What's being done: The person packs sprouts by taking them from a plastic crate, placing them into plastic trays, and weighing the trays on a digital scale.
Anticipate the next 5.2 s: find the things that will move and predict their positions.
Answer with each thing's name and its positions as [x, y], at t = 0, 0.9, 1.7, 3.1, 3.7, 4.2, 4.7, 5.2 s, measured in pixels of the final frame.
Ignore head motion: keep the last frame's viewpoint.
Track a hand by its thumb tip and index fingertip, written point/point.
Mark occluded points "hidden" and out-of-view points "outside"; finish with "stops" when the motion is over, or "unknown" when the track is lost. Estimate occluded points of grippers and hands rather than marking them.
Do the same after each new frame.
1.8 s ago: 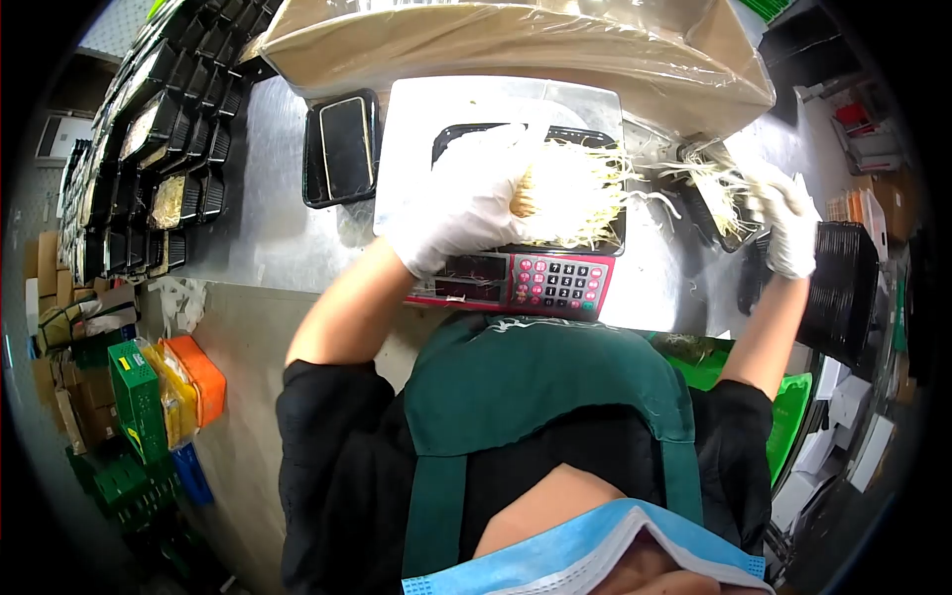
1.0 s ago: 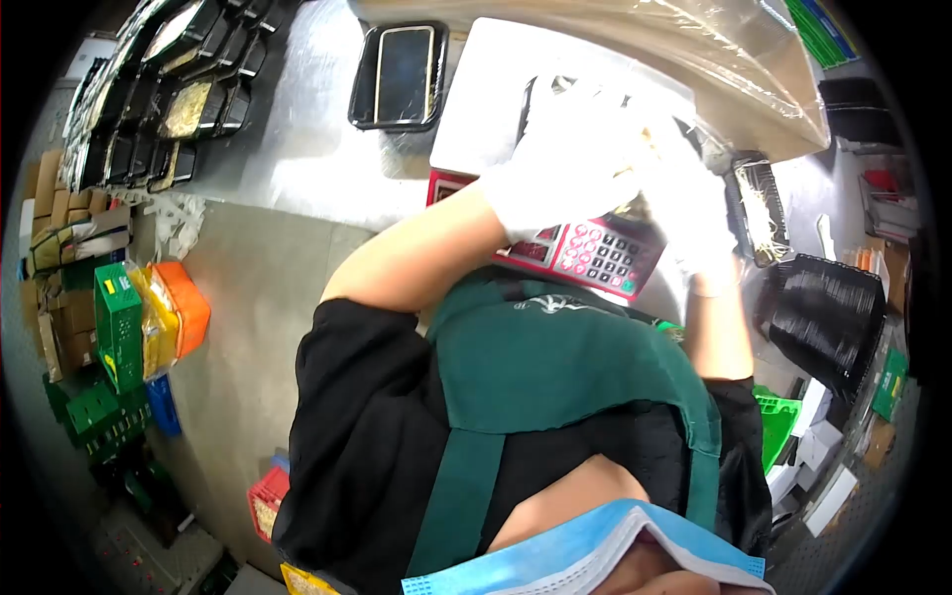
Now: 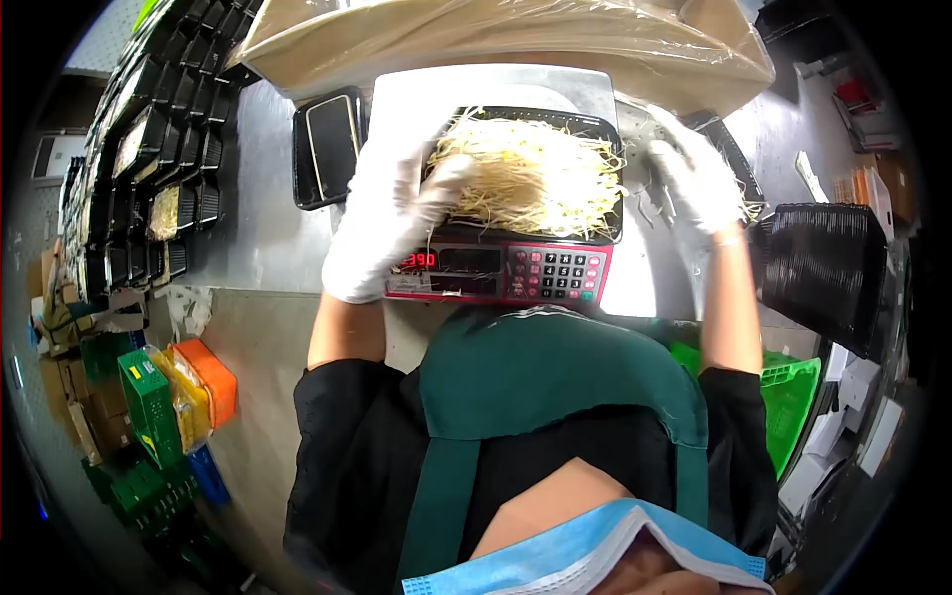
black plastic tray filled with sprouts: [524, 176] [519, 170] [507, 169] [512, 168] [519, 173] [512, 175] [487, 168] [459, 162]
clear plastic lid: hidden hidden [510, 158] [511, 163] [519, 170] [512, 172] [487, 165] [457, 159]
left hand: [467, 171]/[448, 112] [543, 217]/[534, 117] [440, 170]/[399, 93] [448, 129]/[455, 92] [348, 175]/[374, 169] [555, 245]/[562, 236] [480, 216]/[476, 187] [459, 214]/[475, 209]
right hand: [656, 149]/[657, 119] [532, 67]/[545, 49] [669, 104]/[638, 47] [556, 131]/[563, 81] [678, 176]/[679, 161] [714, 157]/[712, 140] [687, 206]/[689, 194] [629, 126]/[639, 122]

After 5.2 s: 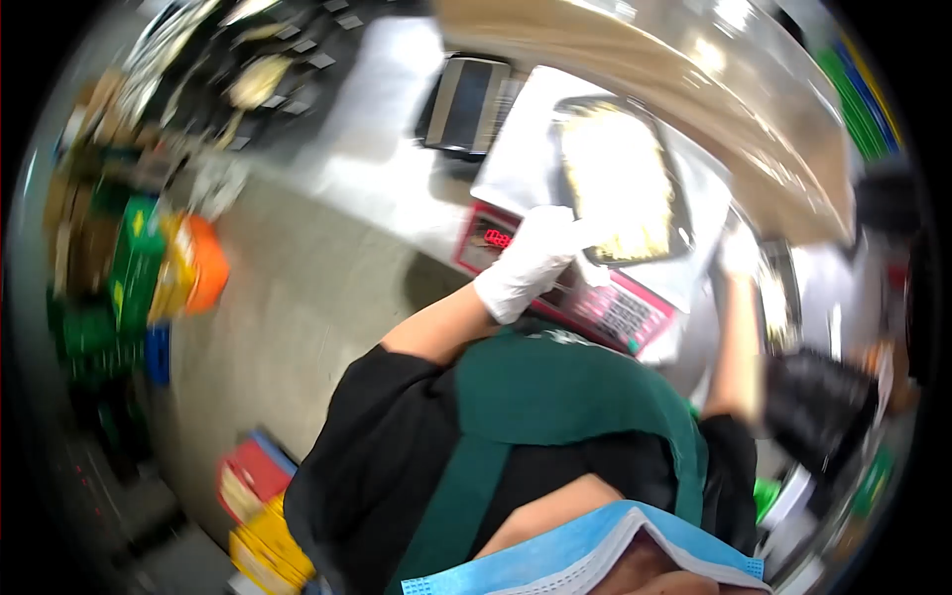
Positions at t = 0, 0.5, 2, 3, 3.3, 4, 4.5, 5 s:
black plastic tray filled with sprouts: [619, 181] [243, 73] hidden hidden hidden hidden hidden hidden
clear plastic lid: [619, 178] [241, 70] hidden hidden hidden hidden hidden hidden
bunch of sprouts: hidden hidden hidden [672, 527] [666, 588] [636, 548] [647, 565] [626, 539]
left hand: [597, 224]/[602, 226] [241, 82]/[248, 80] [678, 579]/[691, 569] [703, 523]/[720, 508] [693, 525]/[711, 511] [677, 530]/[693, 520] [684, 519]/[688, 508] [681, 534]/[693, 518]
right hand: [721, 219]/[727, 219] [807, 313]/[814, 308] [630, 536]/[644, 536] [664, 525]/[674, 532] [654, 591]/[669, 582] [630, 542]/[653, 556] [639, 569]/[652, 564] [605, 538]/[625, 536]

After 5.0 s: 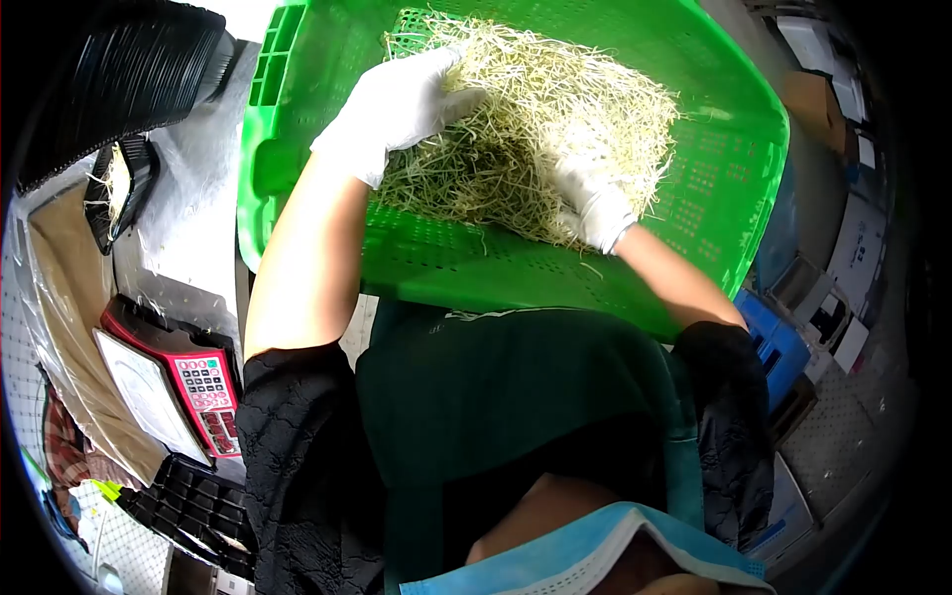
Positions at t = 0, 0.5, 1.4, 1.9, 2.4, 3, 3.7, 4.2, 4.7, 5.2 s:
bunch of sprouts: [577, 146] [551, 150] [635, 116] [619, 158] [618, 138] [612, 165] [595, 157] [591, 139] [599, 141] [672, 173]
left hand: [485, 97]/[458, 65] [480, 100]/[468, 55] [582, 177]/[572, 98] [551, 184]/[588, 154] [558, 199]/[596, 191] [571, 168]/[578, 134] [558, 150]/[561, 125] [564, 138]/[561, 99] [573, 139]/[585, 115] [552, 122]/[544, 123]
right hand: [570, 190]/[569, 150] [554, 176]/[556, 119] [633, 110]/[646, 81] [619, 167]/[630, 135] [630, 152]/[627, 116] [632, 115]/[646, 96] [651, 146]/[598, 132] [610, 164]/[613, 142] [621, 165]/[618, 143] [668, 197]/[670, 173]

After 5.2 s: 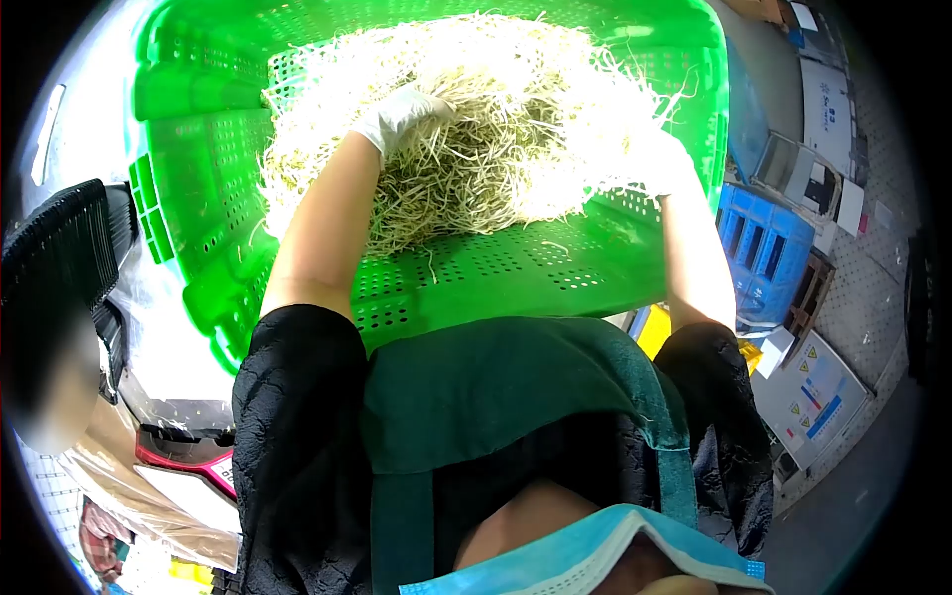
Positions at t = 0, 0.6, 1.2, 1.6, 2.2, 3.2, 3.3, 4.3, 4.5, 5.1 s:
bunch of sprouts: [602, 119] [508, 92] [529, 71] [530, 68] [532, 89] [526, 114] [531, 113] [541, 93] [491, 119] [494, 116]
left hand: [454, 115]/[446, 119] [476, 88]/[469, 68] [460, 81]/[462, 52] [391, 76]/[383, 46] [482, 179]/[511, 149] [488, 132]/[488, 76] [493, 123]/[487, 82] [464, 138]/[510, 99] [462, 135]/[476, 72] unknown
right hand: [608, 145]/[602, 117] [520, 131]/[527, 90] [580, 107]/[579, 77] [627, 112]/[636, 85] [528, 55]/[528, 29] [550, 78]/[507, 89] [508, 129]/[508, 92] [517, 89]/[532, 56] [483, 167]/[505, 80] [496, 143]/[511, 76]

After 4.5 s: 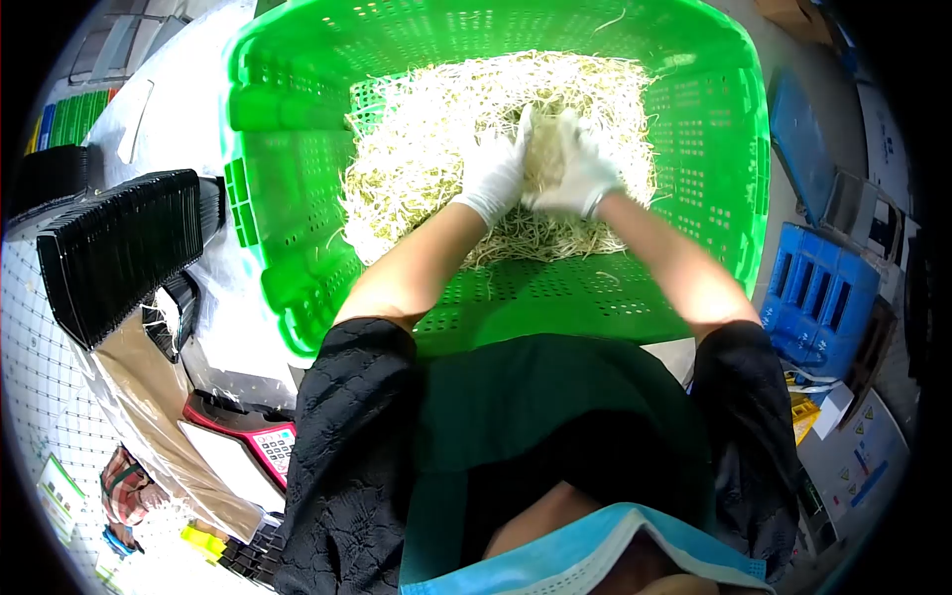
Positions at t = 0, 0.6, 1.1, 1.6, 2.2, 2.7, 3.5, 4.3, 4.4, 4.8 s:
black plastic tray: hidden [62, 284] [43, 310] [410, 129] [462, 207] [236, 497] stops
bunch of sprouts: [547, 152] [552, 149] [564, 155] [609, 169] [430, 277] [239, 515] [232, 503] [228, 491] stops
left hand: [522, 166]/[531, 108] [36, 266]/[26, 252] unknown
right hand: [539, 197]/[559, 115] [554, 175]/[566, 111] [560, 165]/[547, 122] [602, 195]/[566, 148] [418, 338]/[361, 238] [245, 525]/[212, 530] [221, 491]/[189, 486] [166, 325]/[161, 308] [172, 327]/[163, 305] [171, 313]/[166, 296]

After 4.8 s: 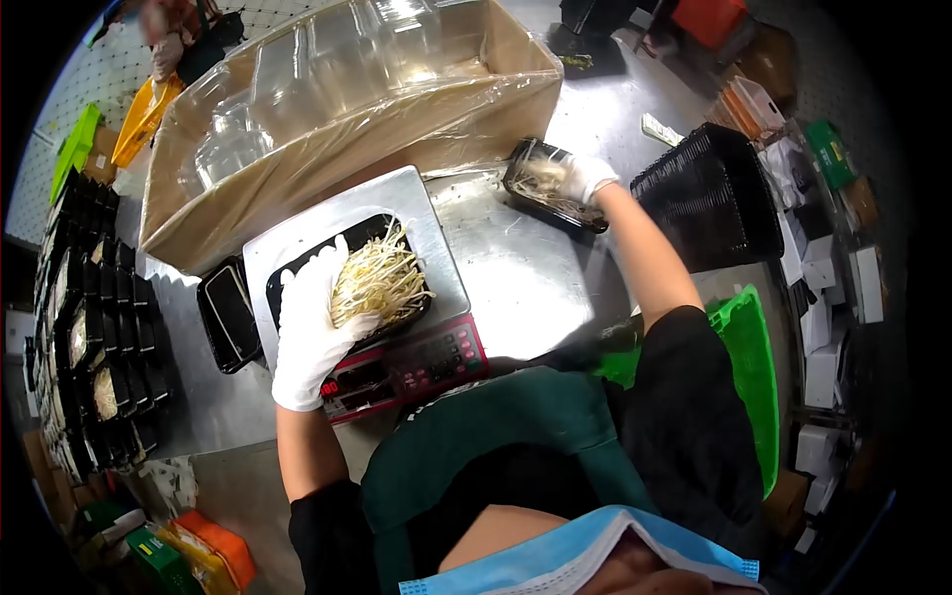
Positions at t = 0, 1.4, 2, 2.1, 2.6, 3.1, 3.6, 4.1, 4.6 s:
bunch of sprouts: [373, 284] [370, 281] [324, 309] [332, 303] [334, 304] [346, 304] [346, 299] [337, 307] [320, 312]
left hand: [373, 317]/[341, 251] [373, 313]/[344, 247] [276, 281]/[249, 244] [322, 302]/[299, 259] [294, 318]/[270, 266] [361, 302]/[336, 258] [346, 327]/[318, 282] [364, 318]/[353, 285] [277, 334]/[227, 286]
right hand: [553, 187]/[564, 180] [593, 175]/[588, 164] [360, 295]/[323, 245] [345, 316]/[312, 265] [425, 272]/[381, 197] [404, 281]/[378, 238] [402, 179]/[399, 160] [352, 299]/[335, 260] [427, 266]/[439, 190]

